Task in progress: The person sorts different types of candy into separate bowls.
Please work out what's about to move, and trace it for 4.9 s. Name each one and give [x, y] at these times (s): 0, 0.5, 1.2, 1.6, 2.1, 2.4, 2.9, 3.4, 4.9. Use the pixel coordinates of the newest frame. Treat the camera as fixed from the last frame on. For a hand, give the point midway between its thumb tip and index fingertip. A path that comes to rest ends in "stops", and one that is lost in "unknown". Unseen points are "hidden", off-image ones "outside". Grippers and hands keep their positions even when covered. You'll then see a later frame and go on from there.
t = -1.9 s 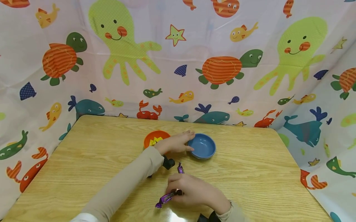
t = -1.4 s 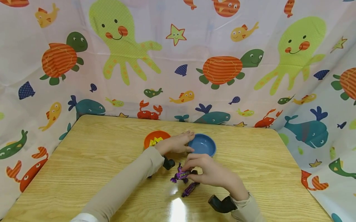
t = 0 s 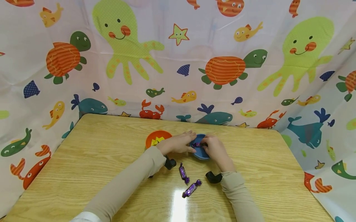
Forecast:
purple wrapped candy: hidden hidden hidden [152, 174] [152, 174] [152, 174] [153, 175] [154, 177] [173, 201]
right hand: [203, 144] [203, 144] [193, 153] [177, 174] [158, 181] [156, 177] [154, 178] [151, 187] [175, 202]

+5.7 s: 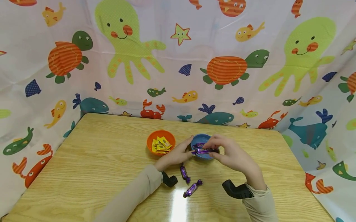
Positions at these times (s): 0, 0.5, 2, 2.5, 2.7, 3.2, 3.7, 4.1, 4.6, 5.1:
right hand: [207, 152] [207, 147] [207, 148] [205, 147] [202, 150] [191, 169] [186, 177] [188, 174] [189, 173] [194, 174]

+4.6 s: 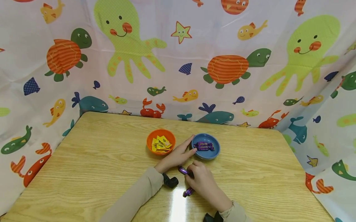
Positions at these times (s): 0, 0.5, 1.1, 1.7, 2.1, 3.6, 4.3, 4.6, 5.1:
purple wrapped candy: [184, 171] [190, 173] [210, 150] [205, 148] [204, 152] hidden [204, 154] stops
right hand: [189, 173] [194, 174] [214, 153] [209, 149] [208, 151] [200, 163] [193, 190] stops

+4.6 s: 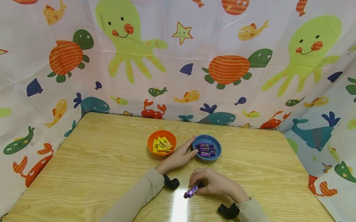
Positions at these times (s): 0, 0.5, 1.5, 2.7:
purple wrapped candy: [193, 191] [193, 190] [205, 159] [205, 150]
right hand: [193, 190] [194, 190] [207, 159] [206, 149]

